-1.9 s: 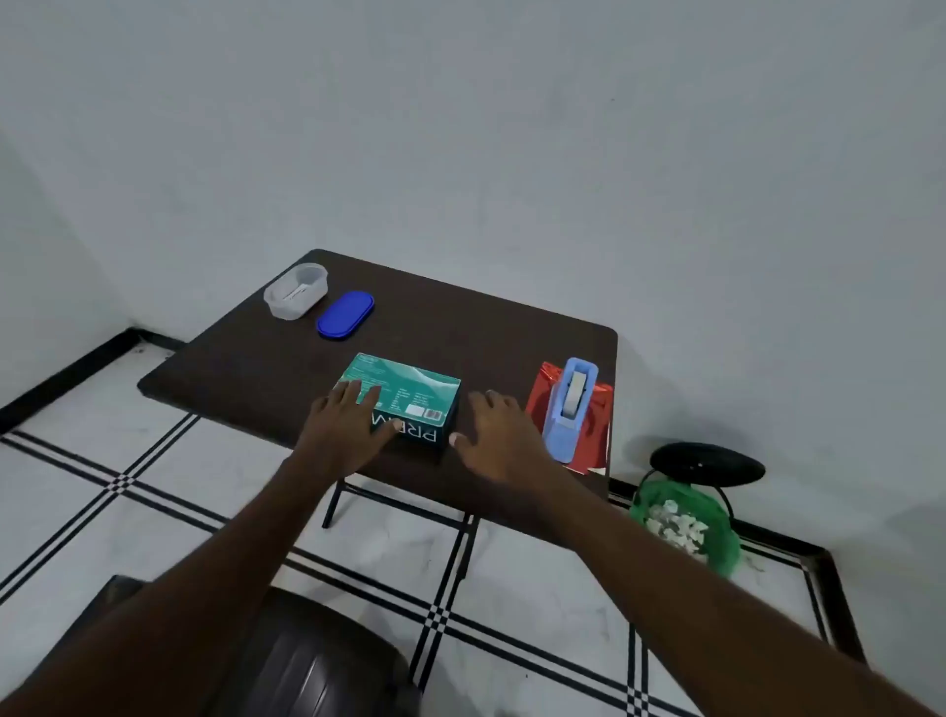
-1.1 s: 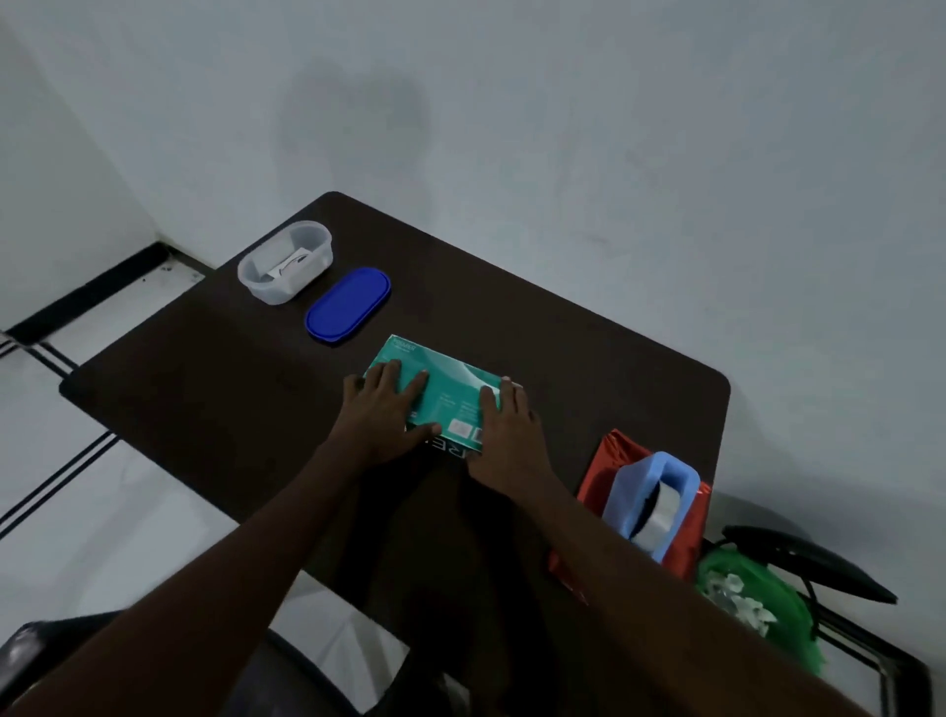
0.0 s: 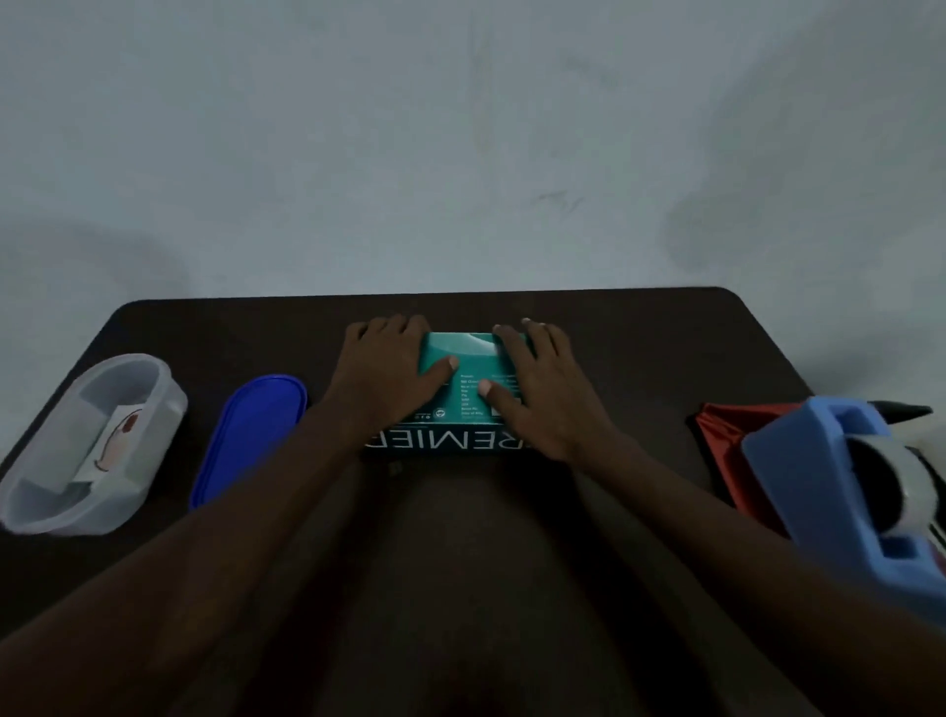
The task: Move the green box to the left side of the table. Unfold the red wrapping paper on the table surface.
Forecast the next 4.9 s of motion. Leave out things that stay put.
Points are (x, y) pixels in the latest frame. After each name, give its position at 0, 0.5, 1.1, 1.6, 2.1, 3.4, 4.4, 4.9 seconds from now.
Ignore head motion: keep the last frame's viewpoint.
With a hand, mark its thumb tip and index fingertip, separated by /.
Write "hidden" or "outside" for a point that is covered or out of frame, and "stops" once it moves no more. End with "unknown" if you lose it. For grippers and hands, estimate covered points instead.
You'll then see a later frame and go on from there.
green Premier box: (455, 390) (448, 365) (379, 525) (124, 612) (86, 594) hidden (2, 706) (2, 706)
red and silver wrapping paper: (769, 473) (769, 473) (769, 473) (769, 473) (769, 473) (745, 477) (541, 448) (537, 449)
blue tape dispenser: (846, 495) (846, 495) (846, 495) (846, 495) hidden (855, 537) (718, 564) (696, 584)
left hand: (452, 360)/(426, 339) (461, 367)/(428, 361) (344, 637)/(298, 634) outside outside (799, 566)/(777, 565) (457, 540)/(453, 559) (579, 575)/(531, 507)
right hand: (485, 378)/(503, 326) (482, 398)/(498, 360) outside/(440, 609) outside/(131, 700) (52, 703)/(125, 615) (887, 646)/outside (737, 627)/(770, 641) (695, 623)/(792, 574)

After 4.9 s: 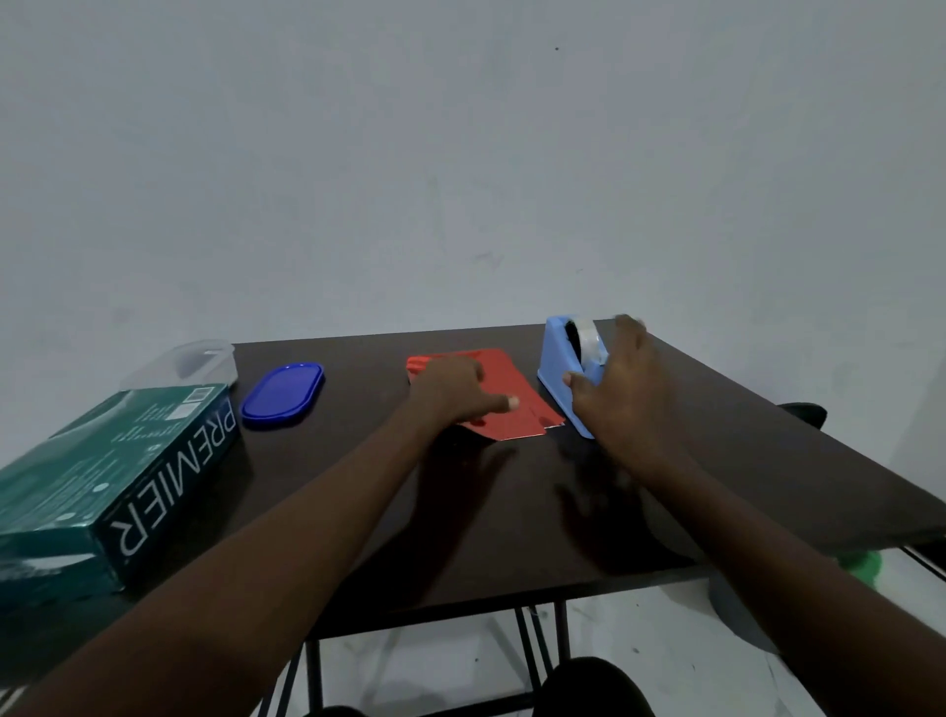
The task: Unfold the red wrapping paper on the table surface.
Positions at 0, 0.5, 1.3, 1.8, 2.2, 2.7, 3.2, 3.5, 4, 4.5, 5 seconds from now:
red and silver wrapping paper: (491, 395) (459, 378) (445, 376) (432, 387) (432, 415) (442, 403) (435, 417) (431, 429) (435, 427) stops
left hand: (510, 399)/(478, 380) (434, 366)/(435, 360) (417, 409)/(406, 349) (429, 420)/(405, 405) (416, 365)/(385, 354) (411, 375)/(387, 372) (389, 389)/(376, 356) (428, 395)/(393, 377) (433, 396)/(398, 376) (430, 386)/(398, 367) (280, 367)/(220, 353)
right hand: (572, 377)/(613, 331) (454, 402)/(487, 385) (487, 279)/(470, 283) (423, 336)/(440, 333) (416, 330)/(458, 333) (453, 359)/(456, 356) (465, 382)/(479, 365) (455, 384)/(473, 375) (463, 373)/(489, 368) (461, 380)/(482, 367) (323, 355)/(343, 366)

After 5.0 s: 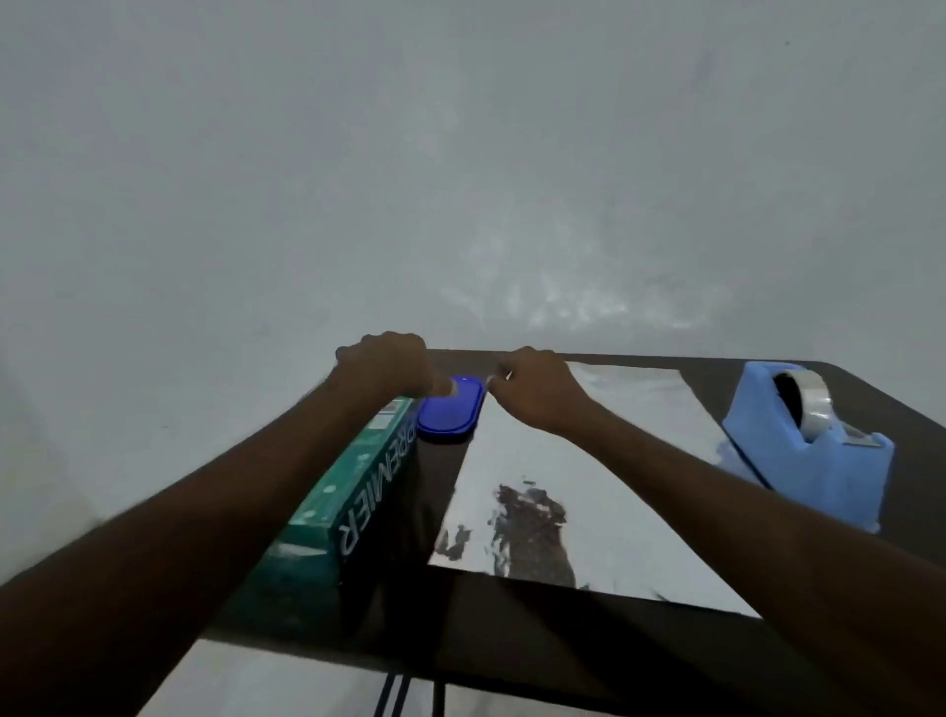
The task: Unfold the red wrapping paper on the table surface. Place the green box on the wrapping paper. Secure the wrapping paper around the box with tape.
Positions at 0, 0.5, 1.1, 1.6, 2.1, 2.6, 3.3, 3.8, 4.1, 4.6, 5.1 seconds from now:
green Premier box: (340, 495) (343, 484) (608, 377) (608, 414) (602, 410) (604, 408) (605, 410) (607, 418) (606, 422) (602, 422) (597, 421)
red and silver wrapping paper: (599, 470) (599, 470) (599, 470) (599, 470) (605, 480) (594, 494) (598, 481) (604, 484) (606, 477) stops
left hand: (465, 393)/(409, 370) (410, 461)/(359, 401) (588, 383)/(534, 346) (578, 412)/(527, 370) (537, 343)/(515, 371) (539, 366)/(520, 357) (543, 343)/(544, 332) (527, 388)/(543, 382) (545, 425)/(541, 395) (540, 410)/(533, 398) (535, 403)/(531, 402)
right hand: (502, 385)/(518, 396) (421, 373)/(443, 397) (668, 346)/(674, 372) (673, 392)/(687, 397) (558, 421)/(585, 360) (561, 442)/(580, 370) (556, 432)/(590, 369) (577, 427)/(605, 397) (607, 431)/(628, 378) (636, 415)/(630, 415) (649, 407)/(632, 406)

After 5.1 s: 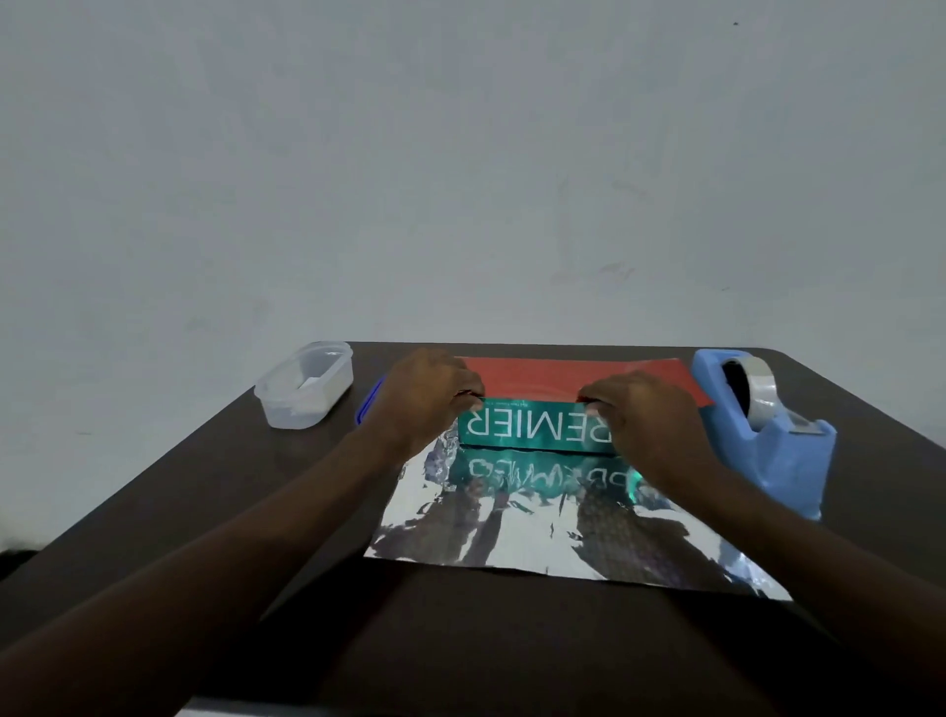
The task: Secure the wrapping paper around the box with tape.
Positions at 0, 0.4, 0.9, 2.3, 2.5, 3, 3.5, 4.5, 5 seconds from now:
red and silver wrapping paper: (559, 466) (556, 458) (554, 459) (560, 451) (561, 452) (560, 449) (549, 448) (561, 450) (562, 448)
left hand: (482, 398)/(479, 397) (479, 398)/(477, 400) (504, 373)/(495, 376) (543, 386)/(549, 386) (543, 385)/(548, 388) (543, 386)/(547, 385) (468, 394)/(467, 390) (541, 393)/(546, 390) (535, 392)/(542, 393)
right hand: (599, 398)/(582, 398) (601, 416)/(586, 404) (615, 422)/(592, 405) (638, 391)/(624, 397) (659, 400)/(644, 405) (604, 395)/(590, 388) (610, 416)/(594, 399) (700, 364)/(699, 365) (831, 398)/(830, 398)

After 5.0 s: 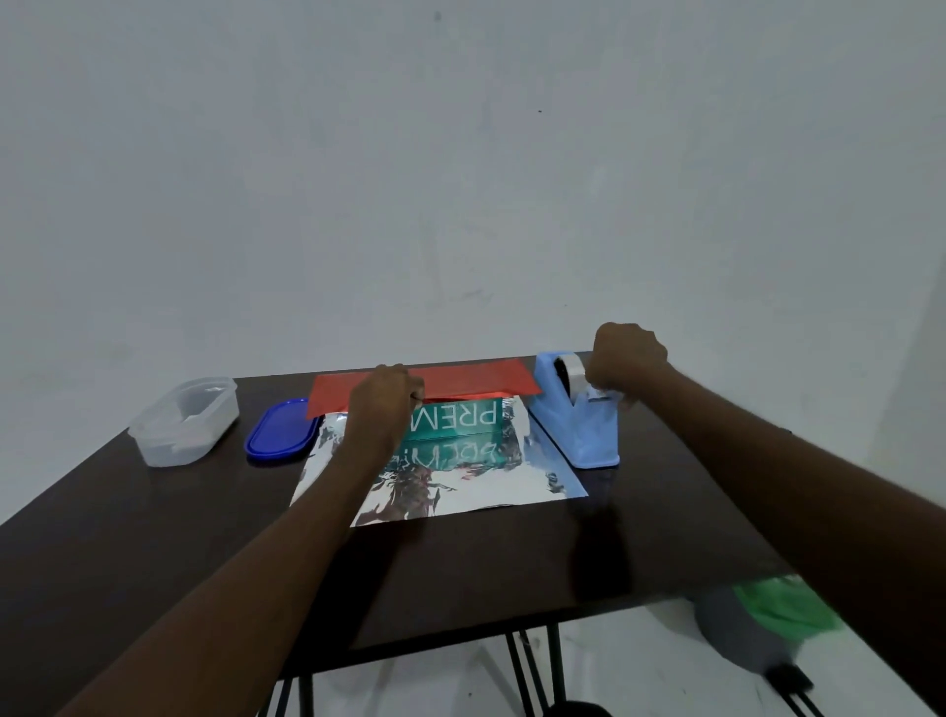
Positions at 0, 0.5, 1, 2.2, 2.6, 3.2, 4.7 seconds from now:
strip of clear tape: hidden hidden (606, 379) (606, 442) (477, 380) (433, 396) (429, 396)
right hand: (611, 374)/(607, 373) (598, 384)/(599, 377) (613, 377)/(618, 375) (605, 424)/(604, 436) (472, 377)/(483, 389) (445, 394)/(461, 399) (446, 399)/(448, 399)

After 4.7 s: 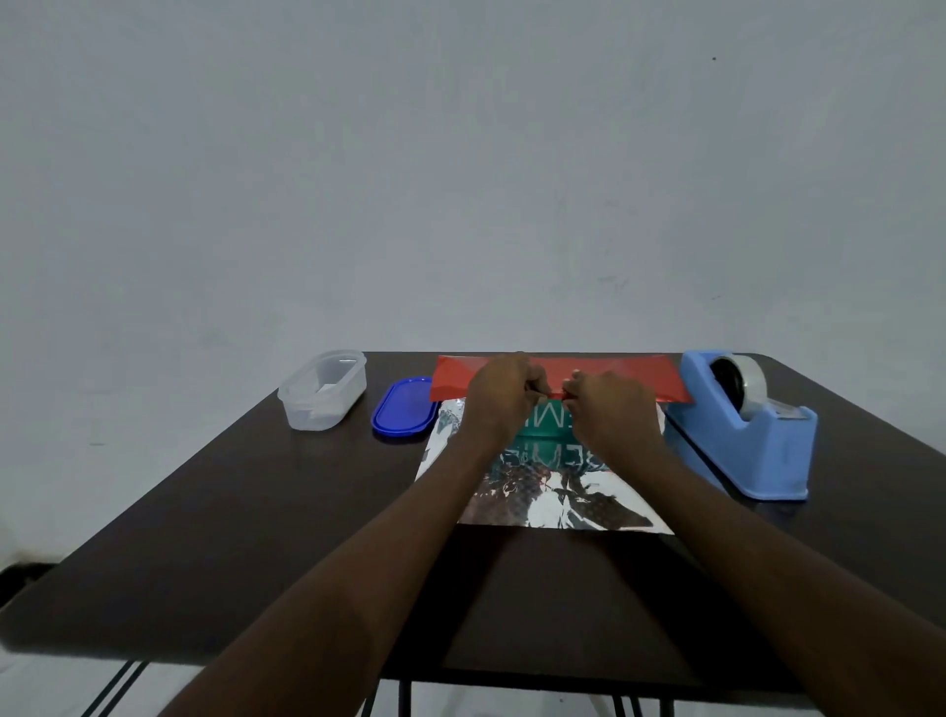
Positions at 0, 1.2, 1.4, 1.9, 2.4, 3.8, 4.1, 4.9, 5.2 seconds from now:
red and silver wrapping paper: (553, 439) (550, 443) (550, 443) (550, 443) (550, 443) (572, 443) stops
strip of clear tape: hidden hidden hidden (788, 380) (798, 428) (610, 386) (611, 393) hidden hidden
left hand: (539, 393)/(545, 394) (802, 484)/(748, 363) (779, 478)/(743, 361) (774, 480)/(740, 361) (780, 480)/(747, 373) (568, 396)/(575, 389) (570, 395)/(575, 388) (570, 397)/(573, 398) (569, 397)/(572, 396)
right hand: (577, 396)/(578, 396) (815, 401)/(836, 396) (801, 408)/(822, 411) (798, 370)/(798, 385) (808, 440)/(808, 458) (617, 391)/(614, 389) (610, 386)/(621, 372) (646, 399)/(646, 394) (651, 390)/(645, 373)

